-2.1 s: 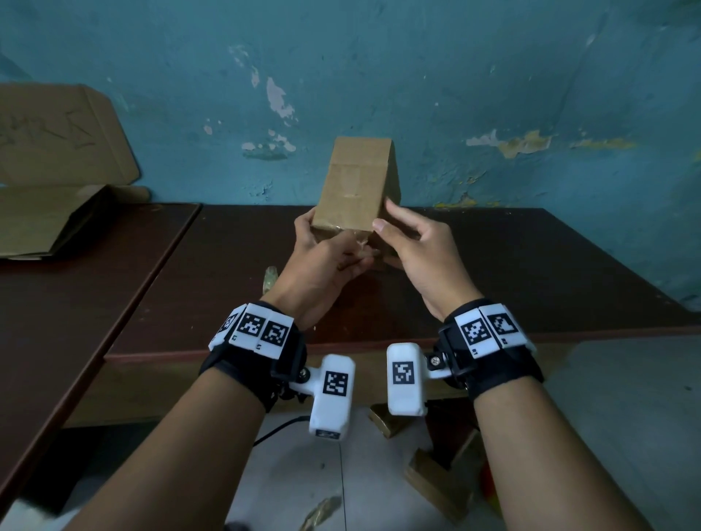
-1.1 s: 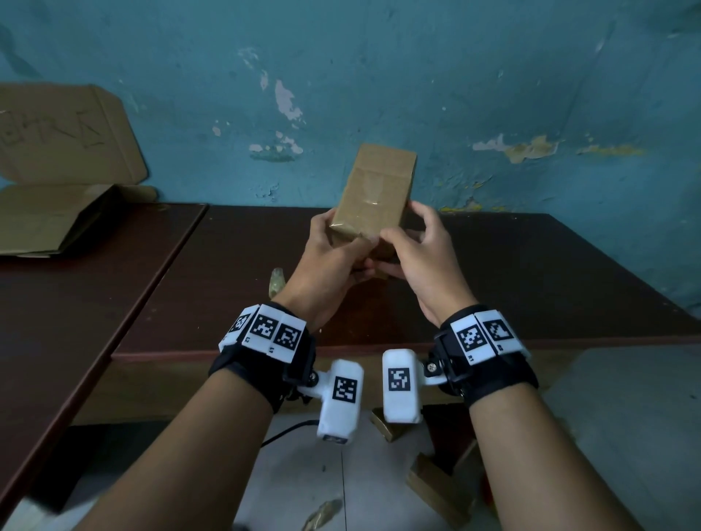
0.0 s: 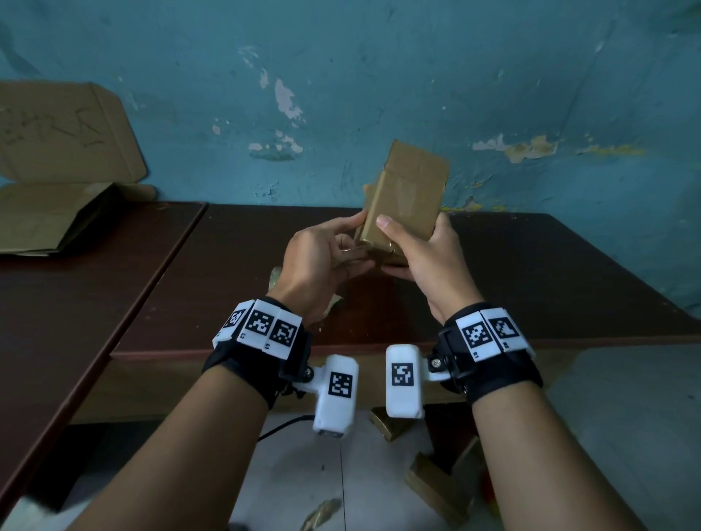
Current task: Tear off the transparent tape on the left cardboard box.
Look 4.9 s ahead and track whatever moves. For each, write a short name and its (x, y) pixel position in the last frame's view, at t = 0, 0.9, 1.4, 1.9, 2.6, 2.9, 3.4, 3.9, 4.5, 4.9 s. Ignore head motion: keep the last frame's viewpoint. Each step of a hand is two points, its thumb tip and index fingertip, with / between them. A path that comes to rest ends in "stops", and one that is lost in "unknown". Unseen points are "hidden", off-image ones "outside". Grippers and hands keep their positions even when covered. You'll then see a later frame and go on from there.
small brown cardboard box: (402, 201) (388, 201) (395, 201) (395, 200) (384, 203) (381, 204) (383, 205) (393, 205) (397, 205) (390, 206)
small piece of transparent tape: (366, 243) (370, 240) (372, 236) (372, 237) (371, 243) (370, 245) (366, 241) (364, 239) (347, 222) (310, 247)
left hand: (343, 265)/(369, 221) (363, 230)/(359, 239) (381, 233)/(367, 237) (378, 238)/(368, 241) (381, 249)/(361, 253) (373, 254)/(359, 257) (369, 248)/(358, 256) (356, 238)/(357, 246) (333, 215)/(335, 220) (298, 236)/(297, 235)
right hand: (381, 215)/(411, 210) (385, 217)/(418, 207) (386, 215)/(427, 212) (385, 215)/(425, 213) (382, 215)/(416, 213) (386, 217)/(418, 212) (391, 222)/(420, 210) (392, 226)/(419, 215) (377, 240)/(416, 222) (374, 243)/(412, 218)

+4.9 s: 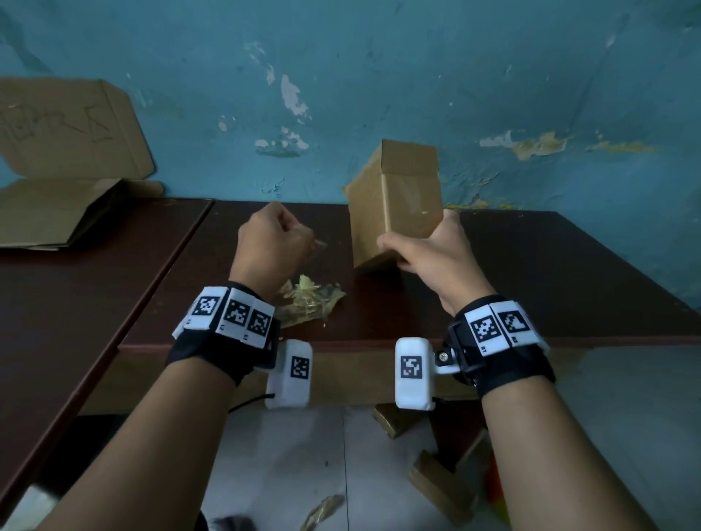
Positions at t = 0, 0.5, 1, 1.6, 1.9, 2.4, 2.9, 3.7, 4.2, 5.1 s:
small brown cardboard box: (395, 203) (389, 201) (367, 206) (378, 218) (378, 215) (371, 197) (377, 203) (377, 207) (375, 212) (375, 214)
left hand: (303, 231)/(302, 231) (344, 263)/(331, 283) (347, 233)/(340, 229) (361, 221)/(358, 200) (369, 218)/(361, 206) (357, 234)/(349, 196) (359, 236)/(361, 219) (355, 216)/(355, 200) (362, 211)/(361, 195) (358, 207)/(359, 206)
right hand: (379, 239)/(417, 215) (370, 237)/(415, 209) (365, 222)/(417, 200) (395, 215)/(390, 202) (384, 233)/(386, 211) (375, 240)/(389, 187) (373, 242)/(381, 211) (384, 218)/(383, 206) (385, 207)/(384, 206) (389, 208)/(384, 210)

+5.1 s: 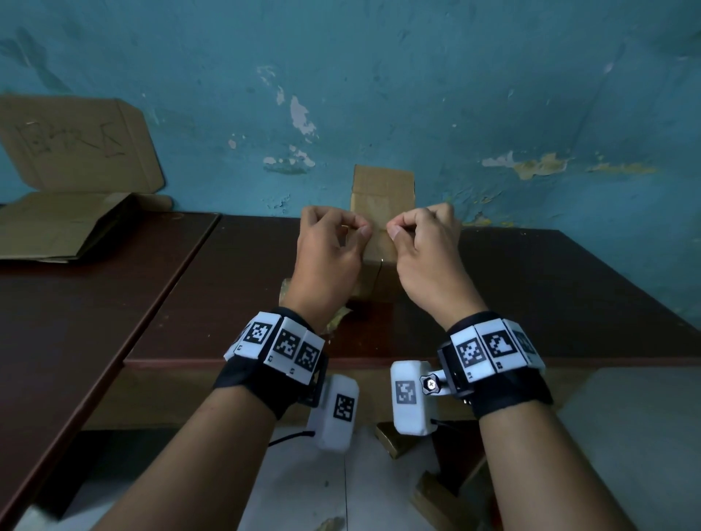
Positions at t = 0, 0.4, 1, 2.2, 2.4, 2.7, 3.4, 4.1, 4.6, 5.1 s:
left hand: (365, 225)/(365, 224) (370, 227)/(371, 225) (370, 233)/(369, 224) (367, 233)/(369, 218) (366, 234)/(368, 227) (368, 235)/(369, 202) (367, 236)/(378, 217) (365, 233)/(372, 231) (364, 246)/(372, 227) (362, 246)/(369, 240)
right hand: (395, 227)/(390, 229) (394, 225)/(391, 230) (382, 236)/(375, 222) (381, 247)/(390, 220) (382, 247)/(385, 215) (383, 248)/(386, 222) (383, 247)/(386, 223) (386, 247)/(385, 228) (381, 246)/(386, 214) (386, 247)/(386, 237)

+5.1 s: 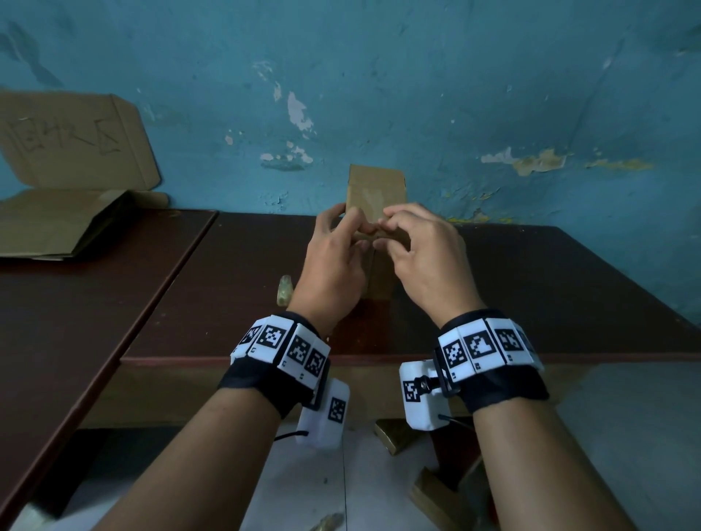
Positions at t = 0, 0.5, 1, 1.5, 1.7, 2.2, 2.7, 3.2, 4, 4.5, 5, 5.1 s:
small brown cardboard box: (376, 230) (374, 230) (374, 231) (380, 245) stops
left hand: (360, 243)/(368, 237) (362, 240)/(373, 226) (357, 243)/(365, 239) (382, 240)/(388, 215) (383, 246)/(390, 220) (387, 244)/(387, 220) (387, 250)/(387, 221) (378, 249)/(388, 221) (366, 236)/(380, 215) (362, 229)/(380, 213) (376, 228)/(383, 214) (376, 227)/(384, 213)
right hand: (385, 244)/(385, 234) (381, 240)/(384, 223) (377, 239)/(384, 241) (387, 236)/(394, 236) (391, 231)/(397, 232) (398, 225)/(399, 231) (397, 253)/(401, 255) (397, 258)/(400, 263) (373, 239)/(408, 204) (385, 225)/(383, 227) (404, 224)/(389, 228) (407, 226)/(391, 228)

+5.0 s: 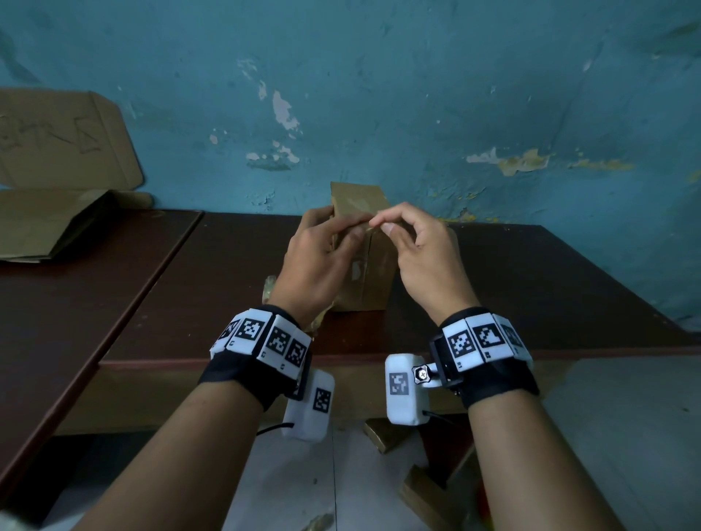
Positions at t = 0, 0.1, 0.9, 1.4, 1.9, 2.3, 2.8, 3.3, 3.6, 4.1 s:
left hand: (360, 227)/(367, 213) (360, 226)/(367, 212) (368, 239)/(362, 212) (357, 233)/(368, 220) (345, 228)/(354, 229) (353, 255)/(361, 259) (355, 237)/(361, 241) (343, 211)/(341, 204) (355, 214)/(353, 205) (365, 211)/(364, 205)
right hand: (388, 222)/(372, 226) (390, 225)/(375, 227) (401, 241)/(390, 214) (373, 236)/(377, 223) (381, 233)/(386, 228) (384, 232)/(396, 231) (384, 236)/(403, 214) (388, 206)/(402, 189) (387, 205)/(407, 197) (378, 212)/(401, 165)

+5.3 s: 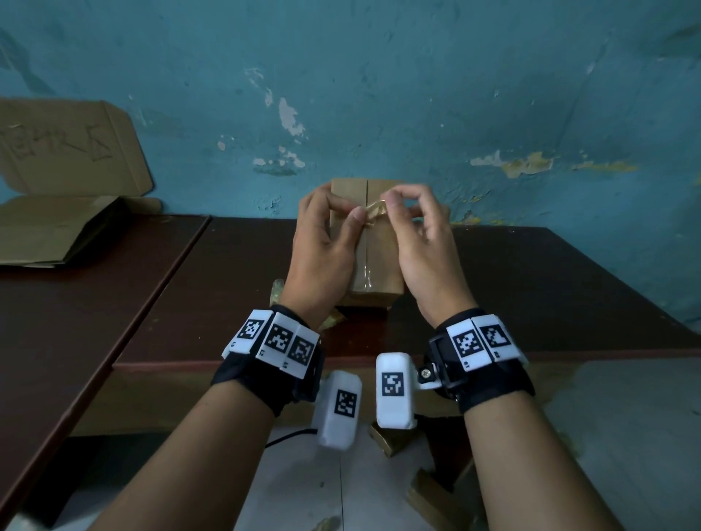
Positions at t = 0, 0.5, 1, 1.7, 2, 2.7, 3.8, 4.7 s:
left hand: (365, 207)/(356, 212) (361, 216)/(353, 192) (362, 202)/(348, 191) (369, 209)/(356, 226) (368, 211)/(354, 216) (385, 236)/(386, 225) (368, 221)/(346, 199) (362, 232)/(343, 199)
right hand: (386, 191)/(381, 189) (374, 219)/(386, 198) (372, 208)/(398, 189) (384, 208)/(402, 200) (382, 203)/(401, 198) (387, 224)/(404, 202) (379, 236)/(403, 199) (387, 217)/(396, 194)

